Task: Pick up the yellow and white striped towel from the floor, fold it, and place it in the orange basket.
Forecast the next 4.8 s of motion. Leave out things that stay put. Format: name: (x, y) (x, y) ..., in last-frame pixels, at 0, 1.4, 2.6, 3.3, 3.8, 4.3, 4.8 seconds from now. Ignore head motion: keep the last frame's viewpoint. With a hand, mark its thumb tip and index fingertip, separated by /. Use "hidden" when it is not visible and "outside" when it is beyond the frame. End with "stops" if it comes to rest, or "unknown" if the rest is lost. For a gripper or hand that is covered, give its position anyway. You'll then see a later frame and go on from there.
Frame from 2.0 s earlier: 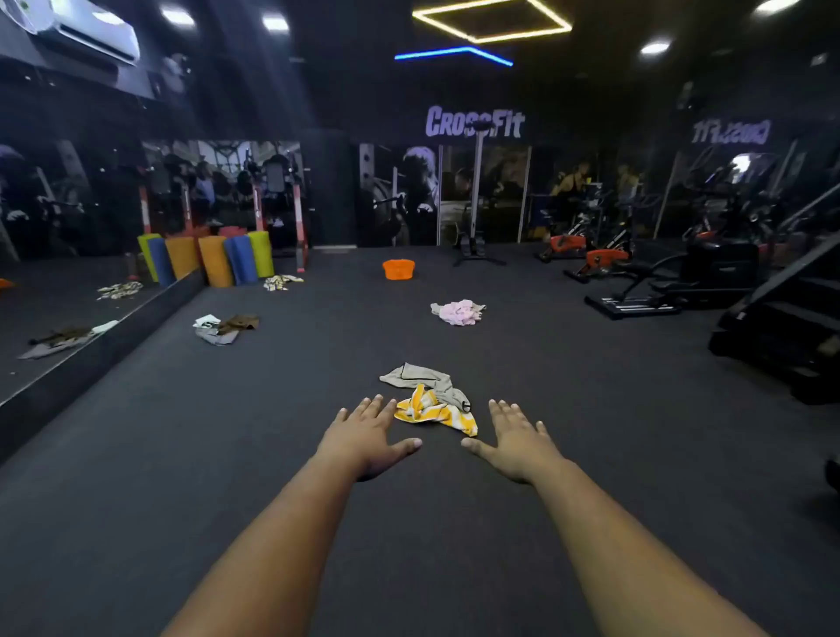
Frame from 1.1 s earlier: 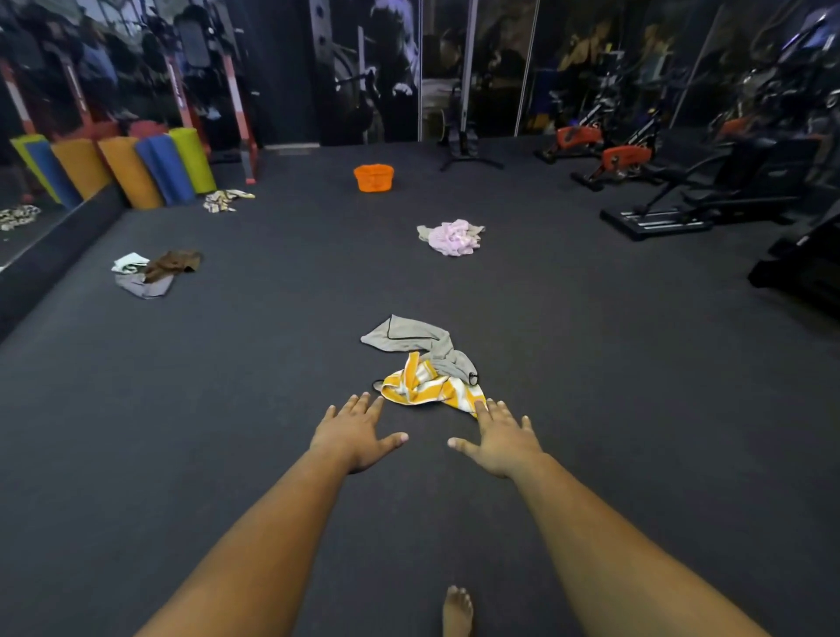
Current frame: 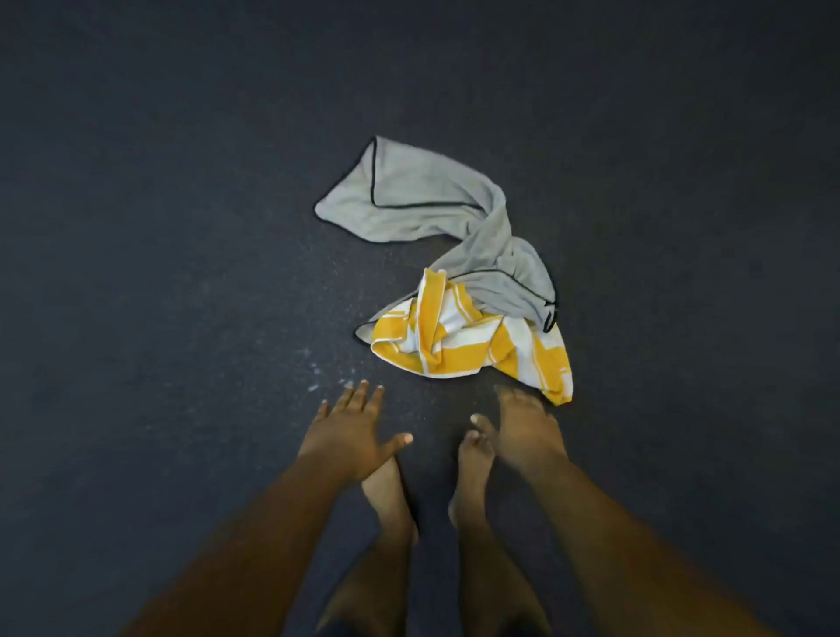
yellow and white striped towel: (466, 341) (532, 200) outside outside outside outside outside
left hand: (408, 432)/(378, 379) (415, 211)/(333, 150) outside outside outside outside outside
right hand: (474, 413)/(499, 383) (611, 110)/(619, 143) outside outside outside outside outside

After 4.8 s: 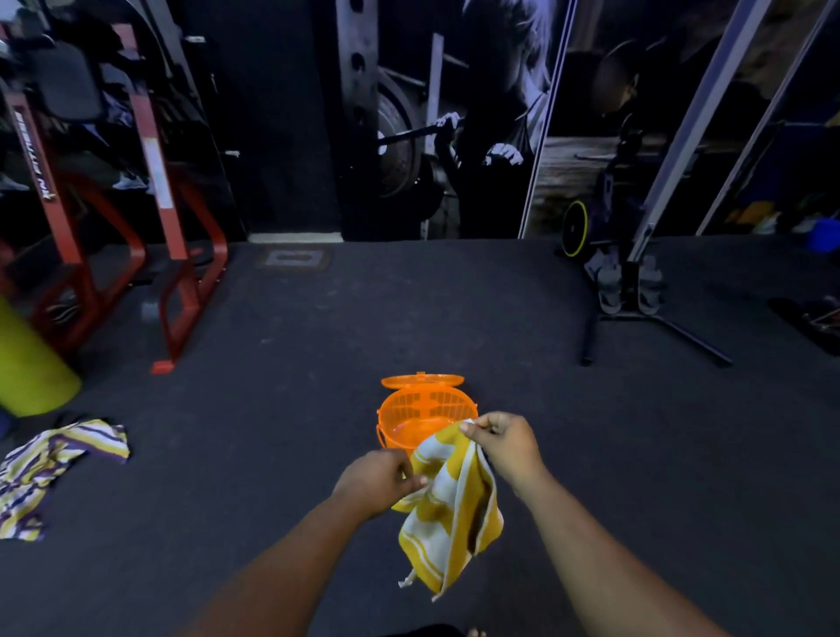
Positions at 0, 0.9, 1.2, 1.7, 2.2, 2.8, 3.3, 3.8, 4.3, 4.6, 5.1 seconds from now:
yellow and white striped towel: (448, 506) (410, 411) (406, 401) (418, 382) (440, 360) (429, 359) (429, 361) (446, 354) (445, 344) (437, 351) (430, 349)
left hand: (427, 480)/(406, 481) (436, 336)/(440, 342) (407, 381)/(403, 377) (428, 322)/(431, 317) (404, 293)/(408, 301) (421, 306)/(410, 313) (414, 318)/(413, 320) (360, 346)/(364, 345) (353, 281)/(361, 288) (317, 292)/(325, 303) (400, 295)/(405, 304)
right hand: (460, 428)/(467, 437) (442, 358)/(438, 345) (458, 348)/(461, 348) (441, 353)/(440, 336) (447, 326)/(451, 323) (452, 293)/(453, 299) (445, 313)/(450, 287) (497, 293)/(495, 296) (501, 284)/(503, 286) (517, 284)/(528, 293) (467, 292)/(461, 298)

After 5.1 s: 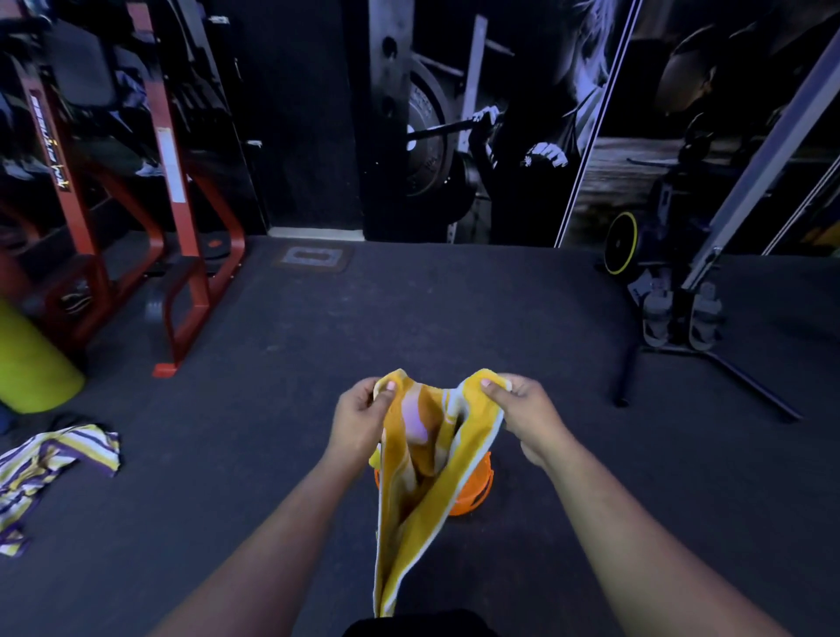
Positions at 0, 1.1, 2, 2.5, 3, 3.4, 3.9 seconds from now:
yellow and white striped towel: (423, 466) (405, 473) (427, 484) (424, 464) (449, 449) (446, 426) (450, 409)
left hand: (389, 384)/(394, 397) (400, 382)/(418, 379) (406, 385)/(415, 384) (325, 359)/(336, 369) (368, 357)/(375, 352) (392, 333)/(380, 349) (394, 291)/(412, 296)
right hand: (481, 385)/(472, 391) (430, 391)/(429, 386) (432, 406)/(445, 418) (506, 388)/(518, 392) (512, 327)/(535, 328) (503, 367)/(508, 370) (480, 378)/(471, 375)

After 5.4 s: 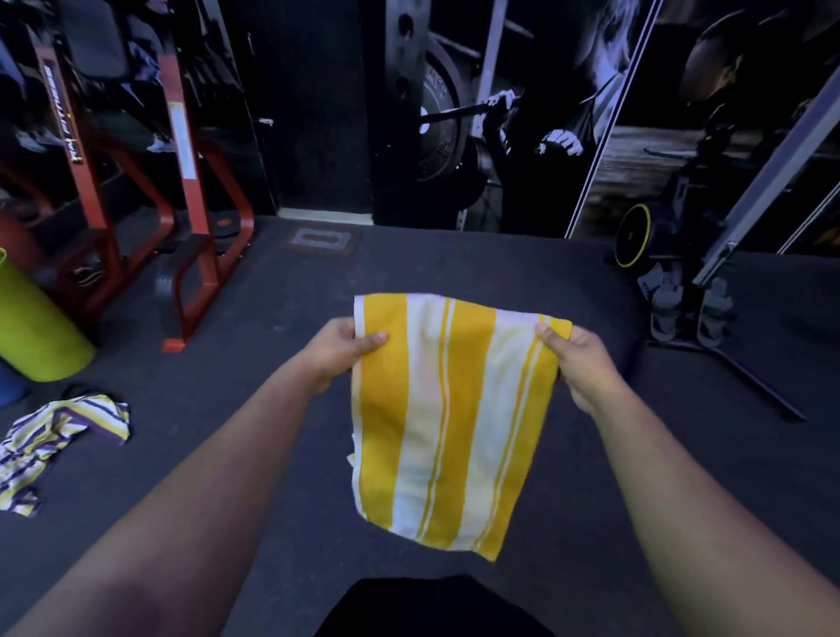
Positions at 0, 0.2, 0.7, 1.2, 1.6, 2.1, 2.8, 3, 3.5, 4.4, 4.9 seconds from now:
yellow and white striped towel: (446, 420) (442, 411) (444, 379) (454, 404) (448, 404) (448, 393) (455, 341) (460, 358) (442, 404) (451, 375) (444, 356)
left hand: (384, 327)/(385, 332) (374, 306)/(367, 321) (372, 306)/(371, 311) (375, 317)/(365, 320) (366, 312)/(353, 317) (369, 321)/(365, 297) (388, 260)/(380, 250) (390, 339)/(389, 329) (373, 336)/(372, 341) (367, 332)/(342, 300) (363, 305)/(355, 304)
right hand: (535, 331)/(528, 338) (540, 320)/(537, 330) (538, 335)/(538, 329) (548, 323)/(555, 320) (541, 334)/(553, 331) (547, 335)/(555, 316) (538, 322)/(539, 312) (553, 307)/(544, 305) (536, 336)/(530, 344) (540, 324)/(555, 299) (540, 319)/(547, 311)

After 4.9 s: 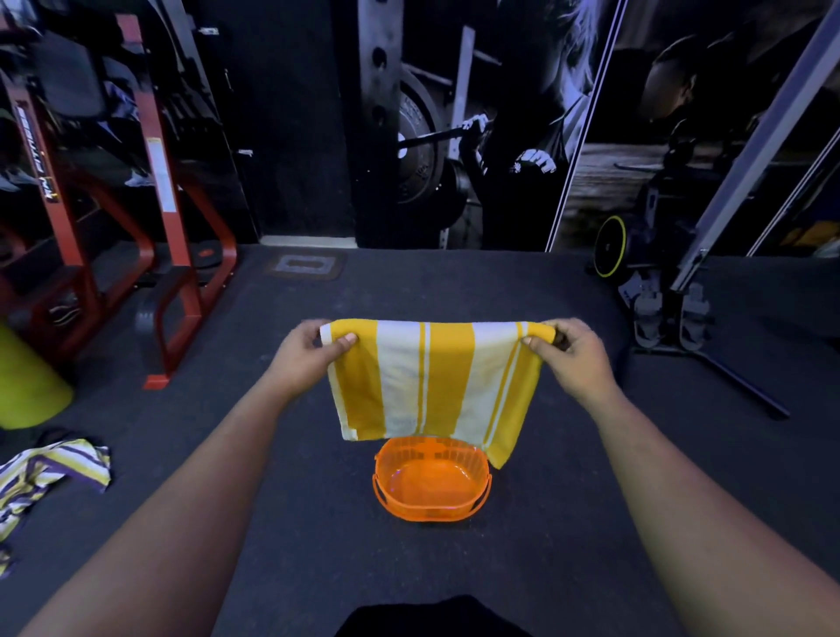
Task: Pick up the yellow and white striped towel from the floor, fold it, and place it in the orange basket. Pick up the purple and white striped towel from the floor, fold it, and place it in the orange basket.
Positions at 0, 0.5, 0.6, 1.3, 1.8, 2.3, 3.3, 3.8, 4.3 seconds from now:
yellow and white striped towel: (436, 381) (423, 405) (418, 406) (445, 414) (434, 474) (429, 476) (429, 494) (441, 470) (441, 470)
left hand: (351, 335)/(344, 334) (344, 363)/(346, 362) (343, 367)/(347, 368) (401, 392)/(400, 399) (399, 458)/(399, 459) (408, 474)/(398, 464) (426, 511)/(410, 489) unknown
right hand: (529, 338)/(535, 331) (491, 355)/(490, 354) (488, 362)/(491, 364) (489, 396)/(491, 401) (466, 456)/(472, 453) (453, 472)/(464, 459) (438, 503)/(446, 480) (442, 485)/(458, 470) (455, 437)/(488, 439)

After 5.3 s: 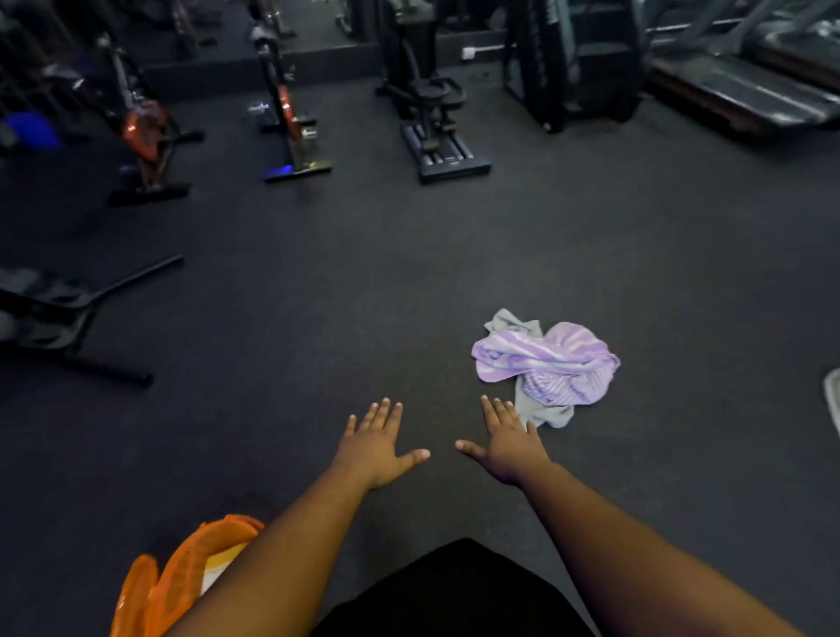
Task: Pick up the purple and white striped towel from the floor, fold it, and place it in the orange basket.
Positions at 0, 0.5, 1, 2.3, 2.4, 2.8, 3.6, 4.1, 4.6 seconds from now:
purple and white striped towel: (542, 352) (542, 352) (542, 352) (527, 378) (528, 377) (548, 358) (522, 373) (468, 452) (412, 520)
left hand: (432, 447)/(399, 398) (550, 394)/(523, 349) (580, 326)/(559, 299) (546, 380)/(530, 367) (547, 379)/(531, 366) (562, 342)/(538, 333) (581, 333)/(529, 343) (541, 457)/(483, 500) (463, 560)/(399, 620)
right hand: (461, 438)/(491, 394) (588, 394)/(619, 368) (618, 327)/(643, 316) (588, 368)/(584, 369) (587, 367)/(584, 368) (590, 339)/(589, 337) (568, 284)/(570, 285) (495, 374)/(489, 372) (417, 475)/(435, 464)

